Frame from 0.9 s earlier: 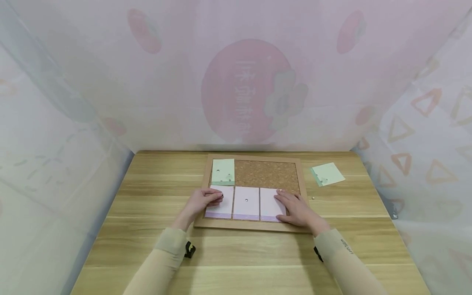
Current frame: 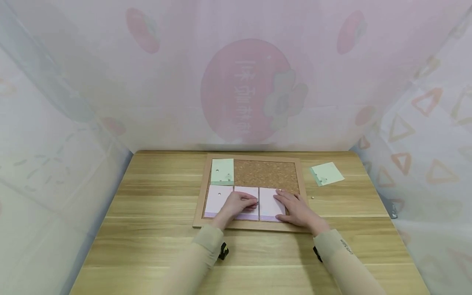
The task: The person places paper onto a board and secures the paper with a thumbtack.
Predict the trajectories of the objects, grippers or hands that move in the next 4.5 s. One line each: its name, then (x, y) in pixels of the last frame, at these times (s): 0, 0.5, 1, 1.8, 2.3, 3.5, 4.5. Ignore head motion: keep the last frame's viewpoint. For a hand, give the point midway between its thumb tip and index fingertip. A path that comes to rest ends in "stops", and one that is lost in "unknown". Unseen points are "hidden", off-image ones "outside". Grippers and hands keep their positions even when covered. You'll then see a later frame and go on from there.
silver thumbtack: (257, 202) (269, 205) stops
left hand: (251, 200) (263, 203) (267, 203) stops

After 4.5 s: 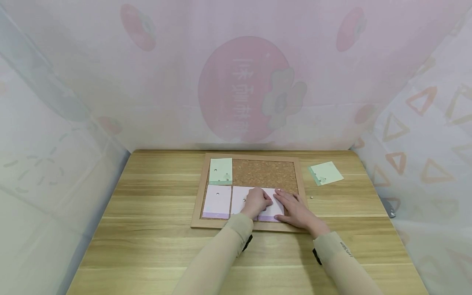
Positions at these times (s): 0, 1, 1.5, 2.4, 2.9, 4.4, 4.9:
left hand: (265, 202) (264, 203) (264, 201) (247, 188) (214, 186) (198, 186) (200, 188)

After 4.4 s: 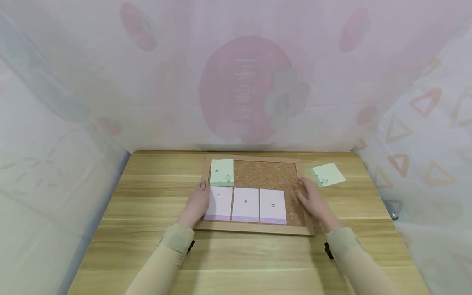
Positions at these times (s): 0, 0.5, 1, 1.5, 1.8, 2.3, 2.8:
green note paper: (328, 175) (326, 174) (325, 174) (323, 178) (321, 179) (322, 179) (322, 166)
right hand: (291, 184) (322, 178) (326, 175) (324, 179) (325, 180) (327, 181) (325, 168)

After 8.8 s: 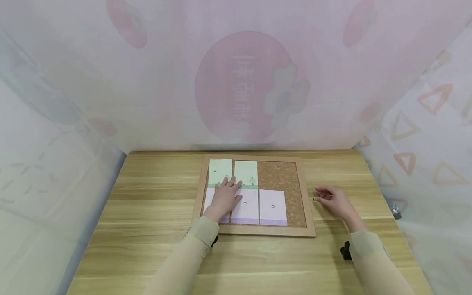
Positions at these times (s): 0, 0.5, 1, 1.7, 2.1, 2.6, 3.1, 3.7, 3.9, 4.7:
silver thumbtack: (314, 198) (314, 198) (314, 199) (314, 199) (314, 197) (315, 196) (314, 195) (312, 189) (311, 189) (294, 183)
right hand: (309, 193) (309, 197) (308, 198) (308, 199) (308, 196) (309, 195) (308, 194) (306, 189) (305, 188) (289, 182)

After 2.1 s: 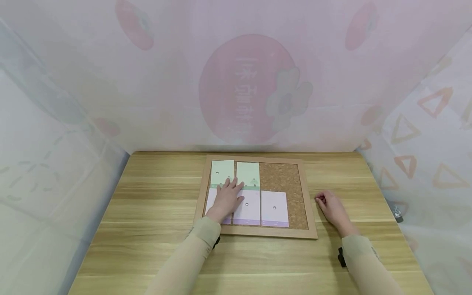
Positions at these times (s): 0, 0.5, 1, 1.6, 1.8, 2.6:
silver thumbtack: (316, 198) (317, 197) (316, 197) (313, 191) (312, 191) (296, 185)
right hand: (309, 198) (310, 197) (309, 196) (308, 191) (307, 190) (291, 183)

